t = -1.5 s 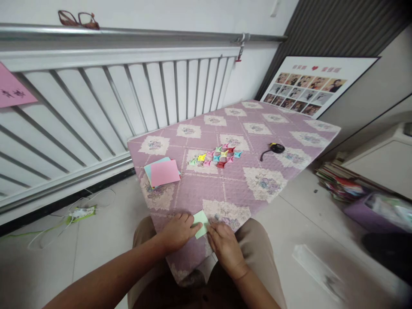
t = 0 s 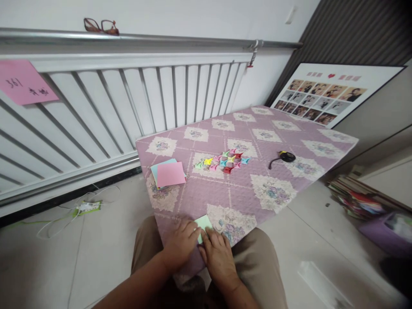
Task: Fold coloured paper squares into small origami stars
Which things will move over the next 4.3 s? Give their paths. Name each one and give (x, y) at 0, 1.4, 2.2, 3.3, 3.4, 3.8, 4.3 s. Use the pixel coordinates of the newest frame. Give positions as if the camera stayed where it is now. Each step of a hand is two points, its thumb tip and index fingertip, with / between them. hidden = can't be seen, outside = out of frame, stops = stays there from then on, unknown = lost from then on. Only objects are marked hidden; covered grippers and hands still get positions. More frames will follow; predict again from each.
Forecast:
left hand: (194, 236)/(199, 229) (199, 251)/(204, 236) (198, 244)/(202, 235) stops
right hand: (201, 245)/(200, 232) (210, 225)/(208, 228) (210, 231)/(208, 234) (209, 237)/(204, 233) (209, 237)/(204, 232) (216, 238)/(210, 229) (207, 250)/(203, 238)

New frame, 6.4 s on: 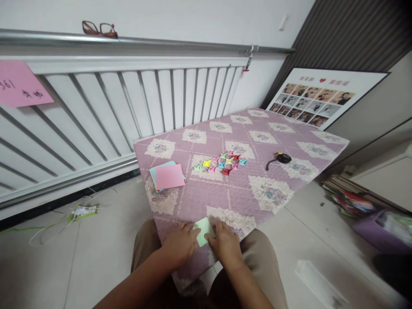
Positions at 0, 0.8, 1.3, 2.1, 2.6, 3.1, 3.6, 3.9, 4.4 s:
left hand: (194, 244)/(200, 232) (197, 231)/(196, 228) (195, 225)/(197, 225) (193, 241)/(193, 242) (193, 237)/(191, 241) (194, 234)/(190, 237) (193, 235)/(189, 237) (193, 235)/(189, 236) (192, 234)/(190, 232)

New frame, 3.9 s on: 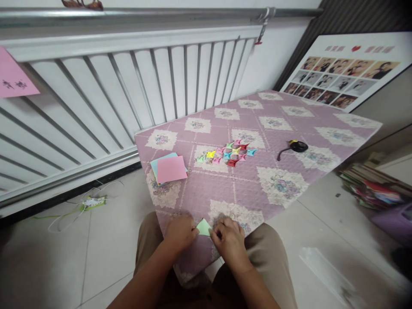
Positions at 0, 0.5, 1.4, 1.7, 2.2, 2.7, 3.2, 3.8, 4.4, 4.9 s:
left hand: (196, 230)/(192, 231) (195, 229)/(192, 226) (200, 239)/(204, 233) (199, 241)/(204, 234) (199, 241)/(205, 234) (190, 235)/(201, 235) (190, 229)/(190, 231) (191, 228)/(189, 229) (197, 241)/(202, 235) (199, 245)/(205, 232)
right hand: (213, 230)/(216, 235) (212, 230)/(216, 234) (212, 230)/(217, 235) (213, 229)/(217, 235) (220, 231)/(215, 229) (207, 240)/(199, 232) (207, 240)/(198, 231) (205, 244)/(198, 231) (201, 250)/(199, 235) (210, 244)/(203, 234)

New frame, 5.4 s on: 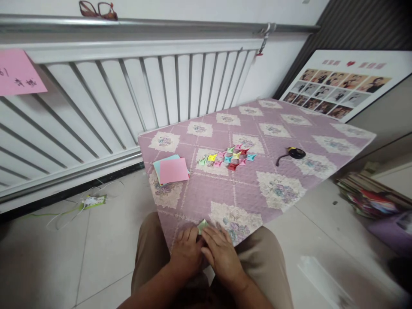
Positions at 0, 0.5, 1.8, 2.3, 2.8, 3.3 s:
left hand: (204, 247)/(207, 233) (206, 250)/(207, 234) (202, 250)/(207, 236) (194, 245)/(200, 233) (190, 244)/(196, 234) (190, 245)/(194, 234)
right hand: (206, 248)/(201, 232) (206, 247)/(202, 221) (210, 232)/(203, 233) (209, 237)/(205, 234) stops

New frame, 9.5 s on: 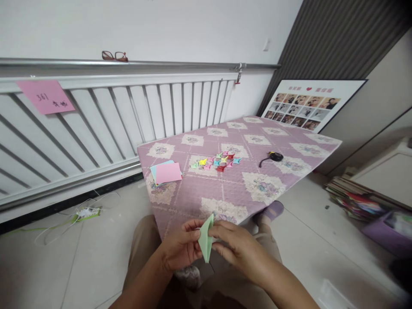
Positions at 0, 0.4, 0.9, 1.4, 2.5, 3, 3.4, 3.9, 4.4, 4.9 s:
light green origami paper: (206, 238) (211, 238) (218, 250) (222, 254) (220, 234) (220, 219) (221, 218) (219, 220) (218, 218) (219, 227)
left hand: (201, 233)/(204, 225) (207, 233)/(206, 221) (216, 248)/(221, 244) (221, 252)/(210, 245) (217, 235)/(206, 231) (222, 232)/(216, 213) (220, 231)/(222, 216) (212, 225)/(214, 226) (204, 228)/(207, 229) (194, 228)/(204, 208)
right hand: (214, 243)/(203, 241) (216, 241)/(213, 246) (219, 249)/(221, 253) (228, 252)/(232, 258) (226, 235)/(231, 244) (224, 226)/(229, 234) (226, 228)/(227, 234) (227, 229)/(225, 233) (223, 225)/(223, 232) (226, 235)/(227, 240)

